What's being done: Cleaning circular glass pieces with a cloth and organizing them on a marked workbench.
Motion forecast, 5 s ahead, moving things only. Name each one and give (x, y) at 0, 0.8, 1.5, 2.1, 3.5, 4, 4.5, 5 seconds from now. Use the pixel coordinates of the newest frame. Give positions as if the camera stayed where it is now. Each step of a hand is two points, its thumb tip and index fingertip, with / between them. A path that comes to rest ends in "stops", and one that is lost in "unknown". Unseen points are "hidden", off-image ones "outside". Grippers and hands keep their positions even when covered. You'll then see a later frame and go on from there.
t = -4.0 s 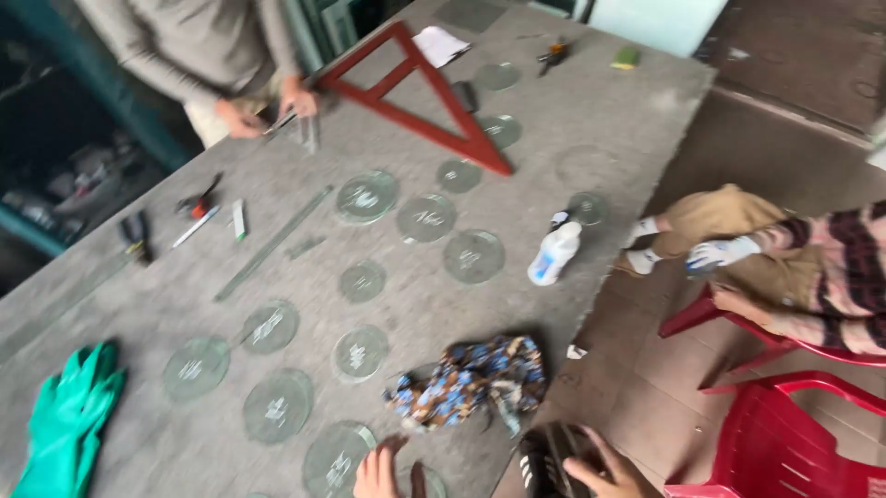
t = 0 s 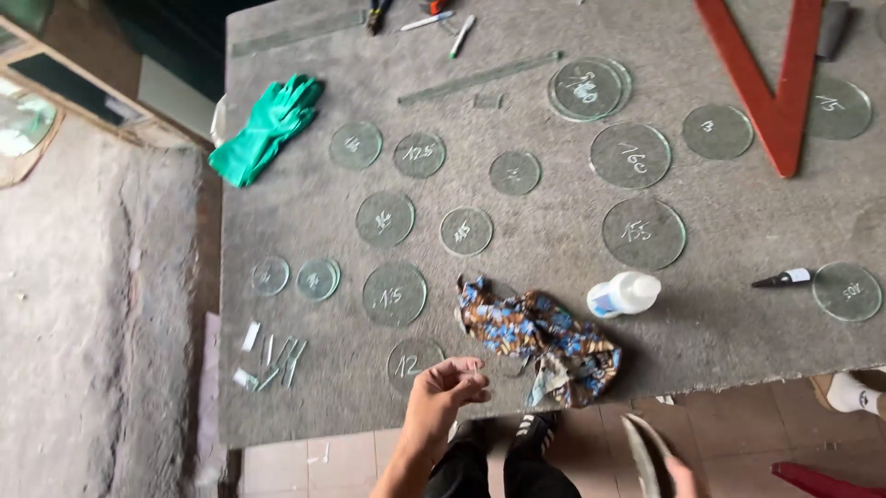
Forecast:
folded grey sanding disc: (648, 457) outside outside outside hidden hidden outside outside
small rectangular glass piece: (471, 371) outside outside outside hidden hidden hidden outside
left hand: (485, 377)/(480, 373) outside outside outside outside unknown
right hand: (670, 462)/(662, 451) outside outside outside unknown

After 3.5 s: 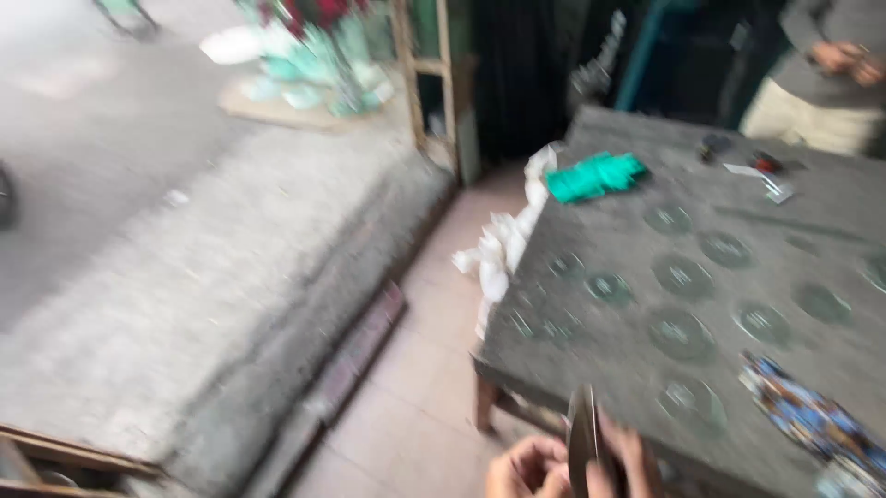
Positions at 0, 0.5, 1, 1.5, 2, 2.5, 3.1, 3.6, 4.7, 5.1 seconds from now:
folded grey sanding disc: hidden hidden (553, 426) (566, 445) (558, 475) (583, 463) (608, 488) (629, 454) outside (609, 487)
small rectangular glass piece: hidden hidden hidden (557, 475) (506, 417) (515, 425) (528, 436) (566, 477) (556, 474) (563, 484)

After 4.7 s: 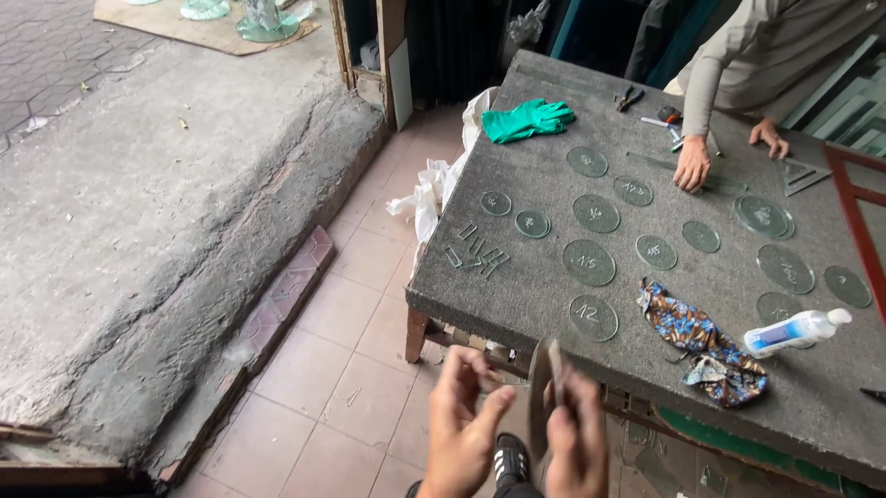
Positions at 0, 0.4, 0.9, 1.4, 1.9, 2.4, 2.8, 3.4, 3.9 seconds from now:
folded grey sanding disc: (545, 401) (536, 393) (540, 389) (519, 405) (512, 402) (531, 380) (515, 421) (506, 413) (537, 345)
small rectangular glass piece: (491, 383) (499, 390) (522, 411) (496, 377) (490, 385) (475, 377) (464, 370) (481, 404) (511, 404)
left hand: (512, 390)/(490, 384) (510, 393)/(487, 381) (509, 394)/(492, 372) (498, 387)/(492, 371) (499, 391)/(500, 379) (513, 400)/(513, 396) (474, 374)/(468, 361) (498, 399)/(494, 392) (509, 398)/(512, 393)
right hand: (563, 413)/(559, 368) (557, 365)/(514, 360) (564, 370)/(506, 369) (547, 376)/(503, 366) (525, 424)/(527, 379) (543, 410)/(536, 372) (530, 446)/(529, 395) (523, 434)/(521, 380) (550, 370)/(545, 332)

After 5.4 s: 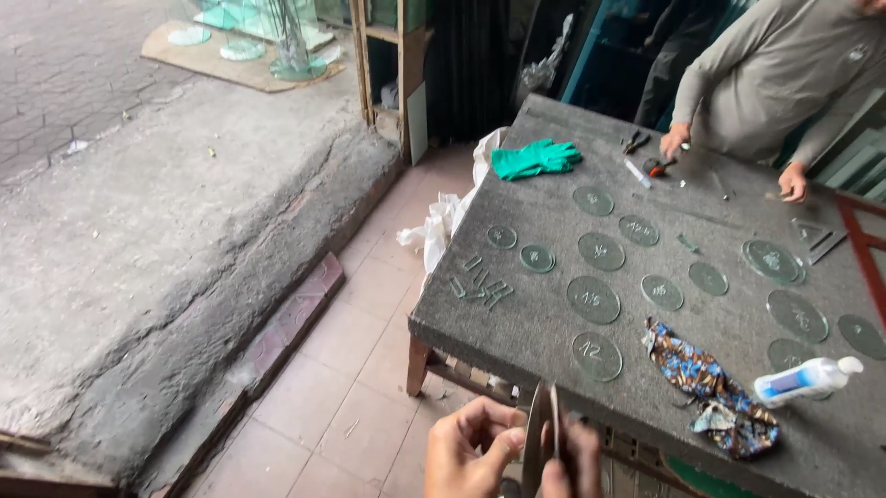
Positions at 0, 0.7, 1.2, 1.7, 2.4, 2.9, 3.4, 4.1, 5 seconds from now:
folded grey sanding disc: (543, 436) (570, 412) (553, 434) (547, 437) (553, 440) (577, 366) (586, 364) (691, 324) (700, 333)
small rectangular glass piece: hidden (542, 445) (518, 398) (507, 387) (534, 398) (527, 352) (536, 351) (599, 314) (591, 302)
left hand: (522, 439)/(528, 433) (538, 436)/(535, 434) (508, 394)/(499, 400) (511, 392)/(501, 403) (526, 387)/(512, 391) (544, 375)/(537, 383) (547, 350)/(545, 368) (598, 309)/(590, 310) (590, 292)/(583, 292)
right hand: (566, 450)/(561, 407) (599, 403)/(553, 365) (554, 457)/(564, 410) (549, 447)/(560, 408) (602, 410)/(560, 384) (570, 390)/(576, 351) (577, 379)/(568, 354) (673, 328)/(684, 334) (662, 420)/(656, 425)

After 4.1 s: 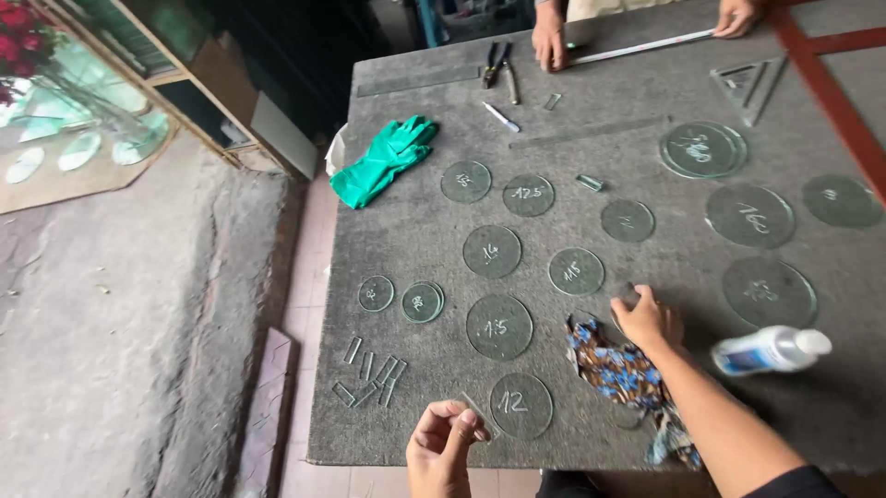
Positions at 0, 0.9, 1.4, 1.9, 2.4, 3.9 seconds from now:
folded grey sanding disc: (624, 300) (629, 328) stops
small rectangular glass piece: (478, 414) (454, 418) (469, 448) (502, 439) (502, 459) (411, 408)
blue and brown patterned cloth: (623, 380) (623, 380) (623, 380) (648, 433) (543, 432) (560, 419)
left hand: (469, 416)/(464, 416) (443, 414)/(434, 418) (459, 442)/(447, 447) (491, 434)/(477, 445) (512, 461)/(493, 476) (505, 385)/(495, 356)
right hand: (612, 302)/(630, 293) (631, 432)/(630, 431) (623, 396)/(610, 396) (608, 468)/(606, 456) (534, 462)/(533, 419) (573, 392)/(570, 377)

